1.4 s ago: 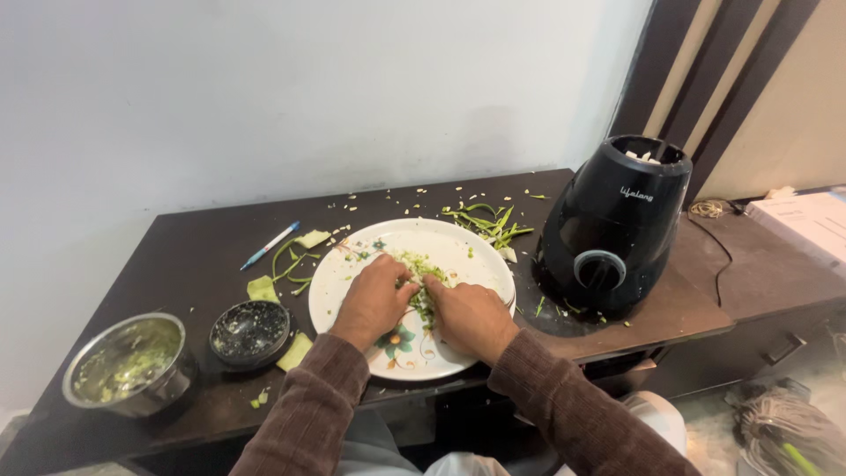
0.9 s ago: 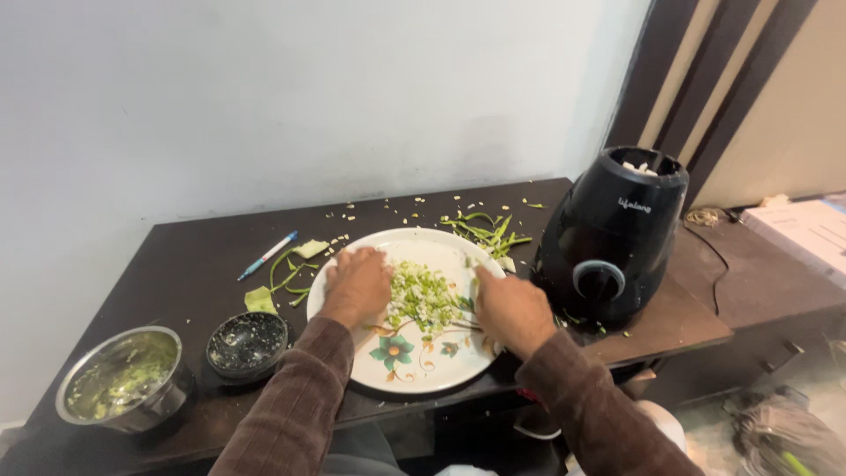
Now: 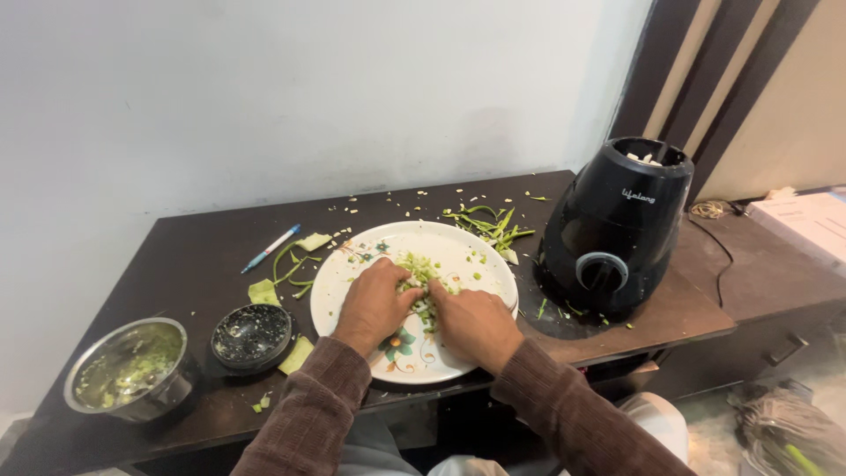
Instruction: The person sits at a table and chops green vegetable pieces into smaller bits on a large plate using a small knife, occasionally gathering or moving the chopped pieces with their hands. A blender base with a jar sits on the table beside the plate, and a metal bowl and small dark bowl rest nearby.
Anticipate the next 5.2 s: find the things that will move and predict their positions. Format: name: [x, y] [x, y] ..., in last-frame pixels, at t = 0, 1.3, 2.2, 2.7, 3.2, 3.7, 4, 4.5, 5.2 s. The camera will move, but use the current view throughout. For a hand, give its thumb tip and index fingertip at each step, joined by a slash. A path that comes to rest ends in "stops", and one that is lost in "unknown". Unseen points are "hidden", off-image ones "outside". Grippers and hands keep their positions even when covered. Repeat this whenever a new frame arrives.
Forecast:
small knife with green handle: [430, 280] [422, 282] [427, 280] [427, 283] [415, 288] [418, 281] [438, 282] [428, 282] [443, 267]
left hand: [421, 292]/[407, 278] [407, 279]/[401, 289] [417, 293]/[408, 284] [412, 289]/[405, 286] [404, 302]/[394, 301] [401, 296]/[394, 299] [419, 314]/[395, 280] [421, 294]/[410, 287] [390, 257]/[391, 255]
right hand: [451, 314]/[436, 279] [441, 322]/[430, 285] [441, 319]/[433, 284] [444, 317]/[434, 286] [436, 330]/[425, 291] [442, 314]/[430, 280] [454, 322]/[447, 281] [449, 320]/[435, 282] [463, 301]/[457, 274]

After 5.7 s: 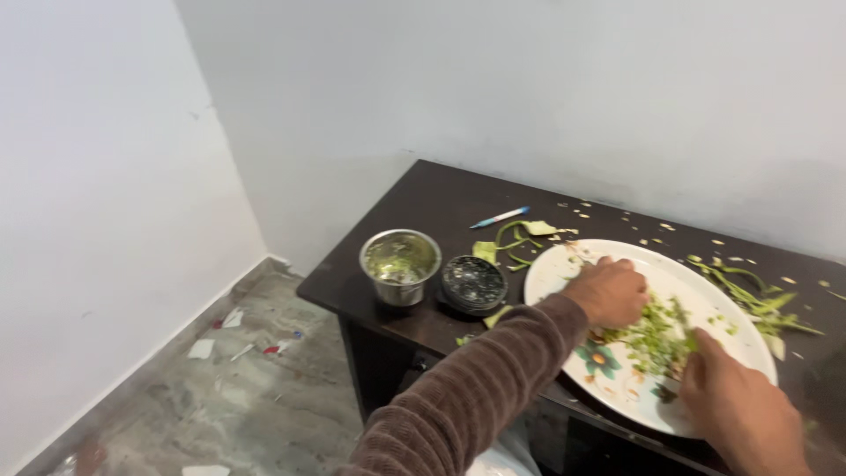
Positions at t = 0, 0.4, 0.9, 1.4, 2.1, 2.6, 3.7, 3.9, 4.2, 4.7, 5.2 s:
small knife with green handle: [687, 328] [572, 301] [568, 300] [564, 301] [570, 312] [559, 311] [605, 303] [610, 309] [581, 299] [612, 300] [576, 301]
pile of chopped green vegetables: [654, 336] [555, 311] [548, 320] [554, 310] [563, 309] [567, 307] [572, 312] [574, 308] [567, 293] [577, 306] [566, 297]
left hand: [642, 298]/[639, 295] [554, 312]/[539, 291] [544, 297]/[535, 285] [546, 313]/[532, 311] [530, 318]/[521, 314] [540, 318]/[529, 316] [554, 314]/[532, 316] [575, 352]/[551, 295] [567, 322]/[548, 301] [568, 318]/[549, 300] [560, 317]/[548, 306]
right hand: [689, 365]/[698, 336] [575, 333]/[575, 302] [579, 331]/[575, 303] [577, 345]/[573, 305] [584, 364]/[579, 317] [572, 358]/[568, 316] [607, 346]/[609, 311] [610, 350]/[617, 318] [585, 348]/[586, 305] [611, 349]/[617, 313] [584, 348]/[583, 303]

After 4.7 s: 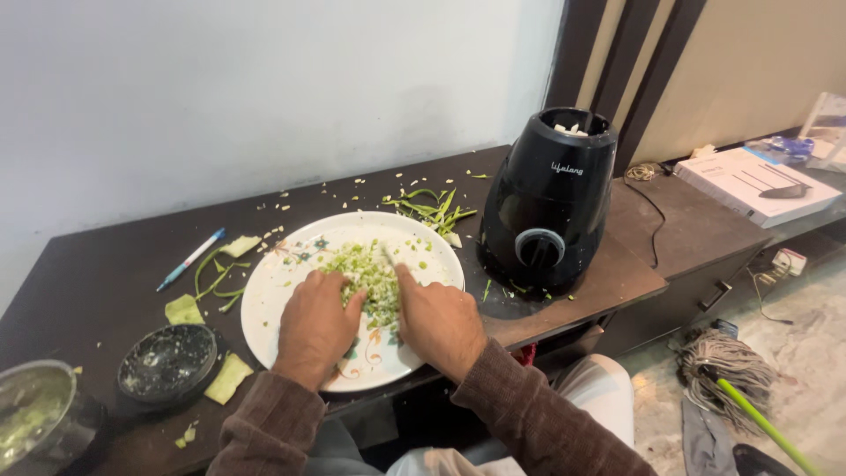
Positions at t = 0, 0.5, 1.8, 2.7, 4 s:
small knife with green handle: [393, 262] [366, 276] [432, 255] [365, 283] [375, 273]
pile of chopped green vegetables: [368, 280] [357, 276] [375, 294] [360, 286] [358, 297]
left hand: [364, 296]/[344, 285] [358, 297]/[346, 291] [352, 254]/[350, 244] [359, 307]/[343, 293] [360, 319]/[327, 288]
right hand: [406, 307]/[403, 271] [388, 315]/[375, 274] [436, 290]/[434, 263] [388, 318]/[376, 284] [393, 289]/[380, 269]

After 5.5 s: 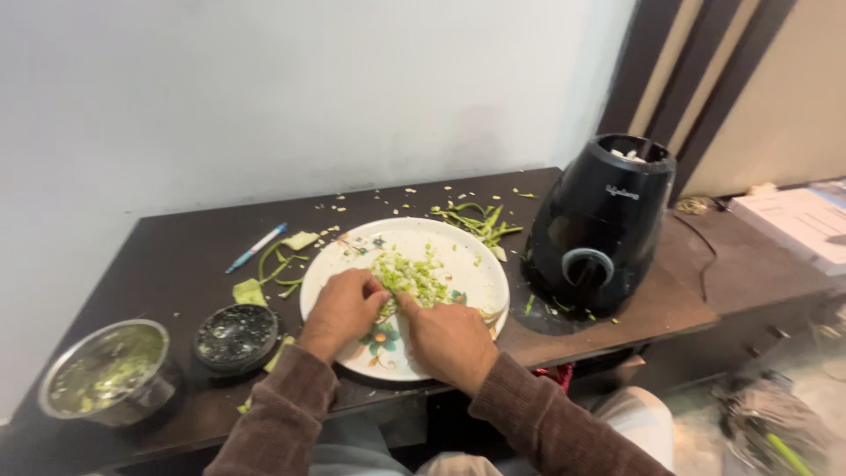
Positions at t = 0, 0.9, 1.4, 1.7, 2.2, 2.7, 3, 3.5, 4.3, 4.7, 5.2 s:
small knife with green handle: [394, 292] [422, 270] [413, 278] [422, 287] [437, 279] [416, 276] [417, 279] [426, 275] [408, 271] [432, 273] [455, 271]
left hand: [388, 295]/[379, 298] [414, 294]/[393, 278] [406, 287]/[395, 285] [406, 281]/[394, 290] [417, 298]/[393, 278] [409, 285]/[398, 280] [408, 284]/[399, 277] [401, 301]/[388, 283] [398, 290]/[392, 282] [407, 270]/[391, 282] [445, 236]/[435, 237]
right hand: [419, 327]/[406, 292] [435, 302]/[428, 279] [435, 309]/[424, 280] [438, 308]/[430, 288] [451, 309]/[447, 282] [431, 313]/[424, 280] [438, 319]/[428, 288] [434, 304]/[432, 288] [424, 313]/[415, 277] [444, 294]/[443, 267] [464, 291]/[466, 276]

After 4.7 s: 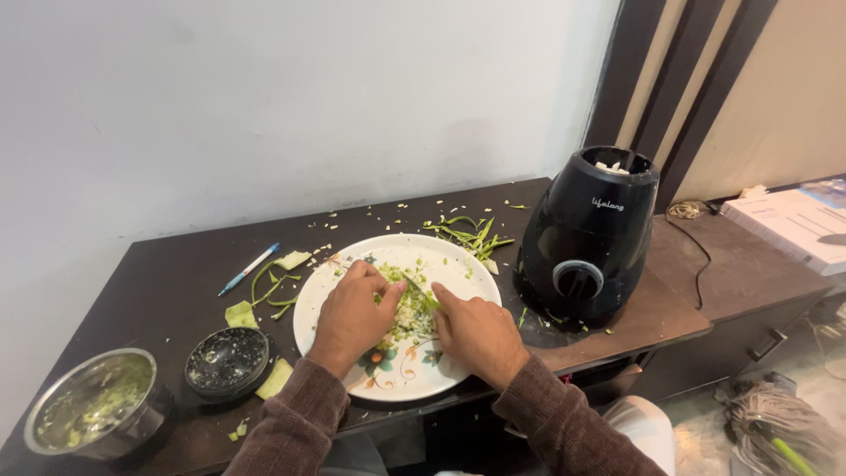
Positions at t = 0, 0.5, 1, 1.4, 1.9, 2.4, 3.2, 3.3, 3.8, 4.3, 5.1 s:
small knife with green handle: [424, 294] [447, 291] [463, 291] [460, 289] [457, 287] [457, 279] [360, 312] [376, 297] [403, 288] [372, 309] [382, 341]
pile of chopped green vegetables: [410, 308] [410, 308] [410, 308] [410, 308] [410, 308] [410, 308] [404, 286] [404, 285] [412, 283] [424, 282] [422, 289]
single green chili: hidden hidden hidden hidden [439, 220] [377, 264] [334, 266] [337, 268] [341, 275] [335, 261] [331, 265]
left hand: [400, 291]/[384, 304] [437, 256]/[428, 256] [494, 231]/[486, 233] [474, 222]/[467, 224] [424, 217]/[426, 214] [366, 278]/[369, 271] [325, 281]/[325, 277] [325, 282]/[325, 277] [329, 288]/[330, 280] [322, 282]/[323, 271] [322, 282]/[323, 275]
right hand: [437, 315]/[436, 288] [457, 312]/[459, 296] [456, 319]/[462, 308] [461, 325]/[463, 309] [467, 313]/[466, 294] [469, 300]/[472, 284] [403, 336]/[373, 302] [410, 327]/[384, 293] [424, 306]/[412, 284] [404, 343]/[380, 316] [421, 363]/[391, 334]

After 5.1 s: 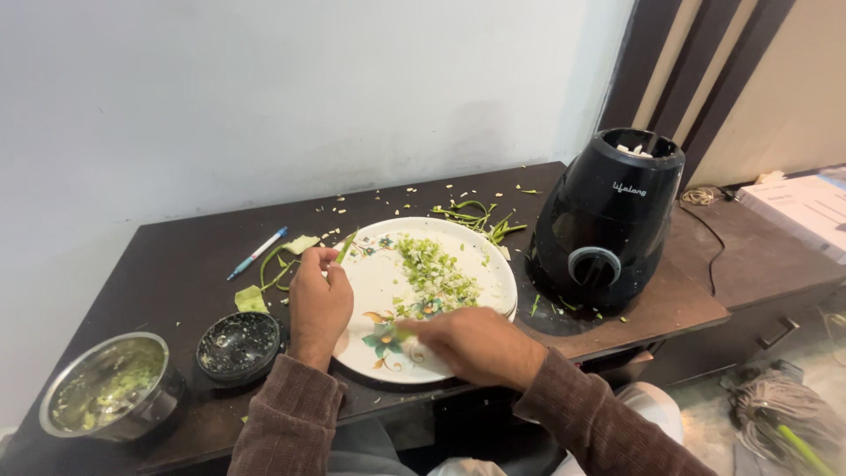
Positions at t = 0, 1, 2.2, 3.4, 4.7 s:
small knife with green handle: [395, 325] [437, 293] [390, 297] [430, 269] [427, 299]
single green chili: [344, 249] [360, 262] [378, 295] [395, 304] [393, 312]
left hand: [334, 265]/[335, 258] [347, 273]/[348, 268] [376, 295]/[369, 300] [389, 296]/[383, 300] [383, 293]/[375, 282]
right hand: [434, 348]/[405, 319] [467, 314]/[442, 291] [416, 326]/[403, 302] [442, 289]/[439, 267] [452, 327]/[442, 300]

